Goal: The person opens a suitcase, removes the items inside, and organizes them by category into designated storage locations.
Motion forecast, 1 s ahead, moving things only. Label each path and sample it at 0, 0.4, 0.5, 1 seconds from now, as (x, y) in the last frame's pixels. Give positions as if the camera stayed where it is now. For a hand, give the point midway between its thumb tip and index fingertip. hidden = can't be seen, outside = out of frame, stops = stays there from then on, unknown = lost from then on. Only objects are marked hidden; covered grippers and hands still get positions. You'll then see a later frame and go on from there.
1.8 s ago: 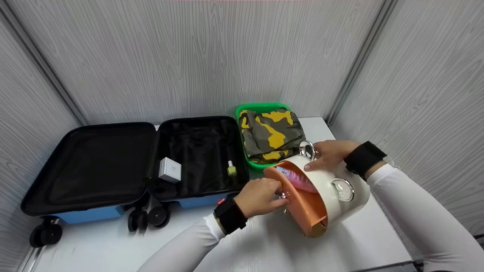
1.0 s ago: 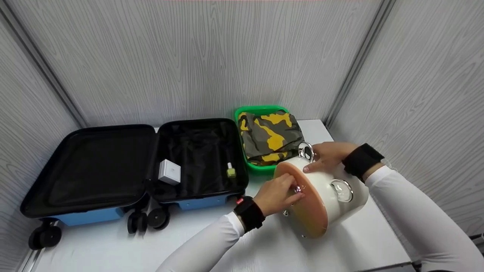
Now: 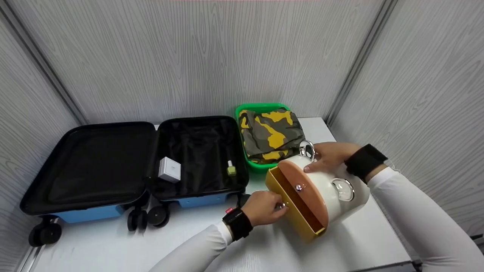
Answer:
left hand: (279, 204) (266, 212) (264, 213) unknown

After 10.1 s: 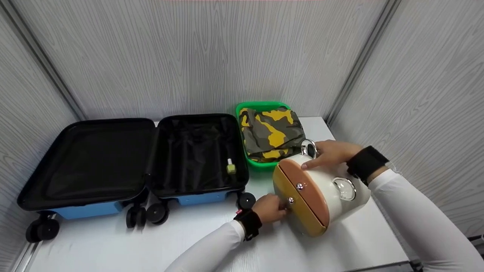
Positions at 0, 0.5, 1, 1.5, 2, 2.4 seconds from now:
left hand: (278, 208) (286, 204) (281, 212) (266, 223) (254, 219) unknown

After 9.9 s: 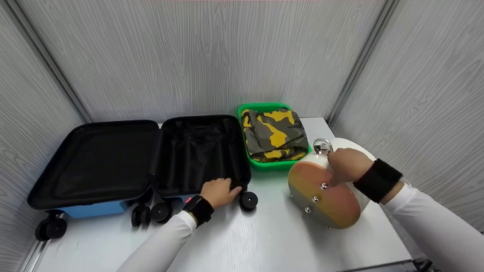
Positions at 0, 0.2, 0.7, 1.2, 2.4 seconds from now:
white cosmetic organizer with colored drawers: (330, 187) (336, 181) (347, 155) (344, 147) hidden
right hand: (327, 175) (336, 170) (353, 145) (343, 136) unknown

